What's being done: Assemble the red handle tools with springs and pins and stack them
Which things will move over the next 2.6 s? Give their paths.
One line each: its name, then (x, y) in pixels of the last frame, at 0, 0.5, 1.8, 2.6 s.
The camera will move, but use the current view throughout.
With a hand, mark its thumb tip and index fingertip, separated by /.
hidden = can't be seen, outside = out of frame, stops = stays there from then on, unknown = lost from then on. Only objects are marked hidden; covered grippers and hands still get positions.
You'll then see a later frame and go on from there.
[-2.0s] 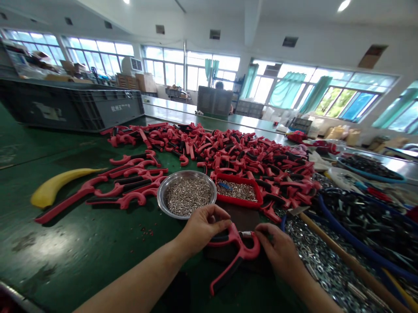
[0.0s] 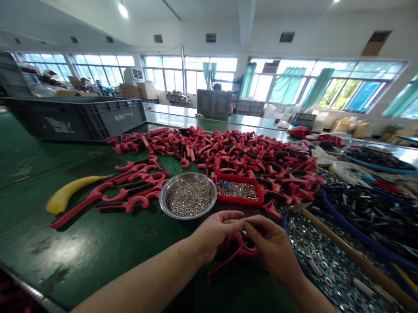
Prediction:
red two-handled tool with spring: (240, 248) (239, 245) (235, 241) (233, 236)
left hand: (249, 222)/(244, 218) (232, 225)/(231, 226) (224, 234)/(226, 233) (225, 228)/(227, 231)
right hand: (244, 226)/(242, 224) (249, 242)/(243, 244) (242, 239)/(239, 240) (244, 242)/(234, 235)

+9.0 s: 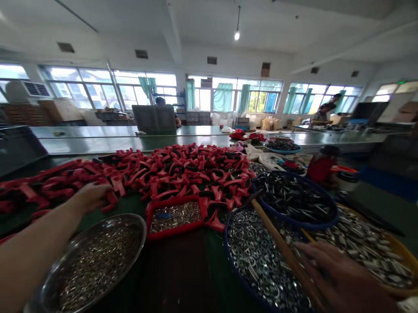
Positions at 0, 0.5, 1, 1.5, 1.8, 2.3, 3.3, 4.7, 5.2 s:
short red handle piece: hidden (204, 285) (253, 271) (256, 238) (269, 270) (245, 248) (221, 304) outside (196, 307)
metal coil spring: hidden hidden hidden (283, 244) (299, 255) (294, 258) (244, 270) (212, 305) (194, 283)
right hand: (306, 265)/(293, 248) (274, 233)/(267, 237) (270, 261)/(267, 265) (282, 249)/(276, 244) (304, 254)/(295, 249) (291, 264)/(285, 260) (236, 265)/(239, 273) (205, 298)/(211, 290) (252, 233)/(253, 237)

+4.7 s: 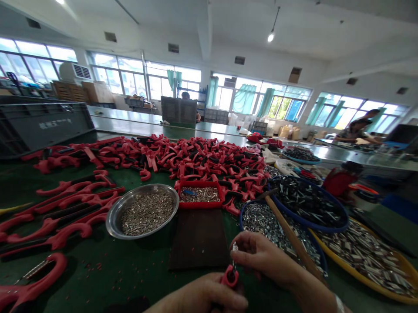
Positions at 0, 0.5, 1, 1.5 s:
short red handle piece: (230, 278) (221, 253) (225, 248) (218, 242)
metal coil spring: (234, 253) (220, 238) (222, 236) hidden
left hand: (243, 293)/(236, 295) (216, 233)/(227, 256) (225, 234)/(230, 254) (219, 231)/(223, 240)
right hand: (231, 246)/(232, 246) (265, 220)/(264, 224) (234, 252)/(220, 241) (286, 203)/(286, 201)

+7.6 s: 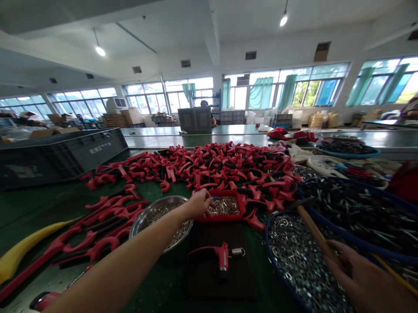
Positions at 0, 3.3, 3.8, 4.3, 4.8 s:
short red handle piece: (219, 256) hidden hidden hidden (225, 293)
long red hooked handle piece: hidden (102, 225) (117, 215) (124, 202) (193, 281)
metal coil spring: (238, 252) hidden hidden hidden (242, 270)
wooden-handled hammer: (317, 235) hidden hidden (302, 229) (302, 229)
left hand: (212, 198)/(213, 200) (227, 269)/(224, 257) (124, 209)/(124, 206) (141, 193)/(147, 195) (207, 259)/(215, 253)

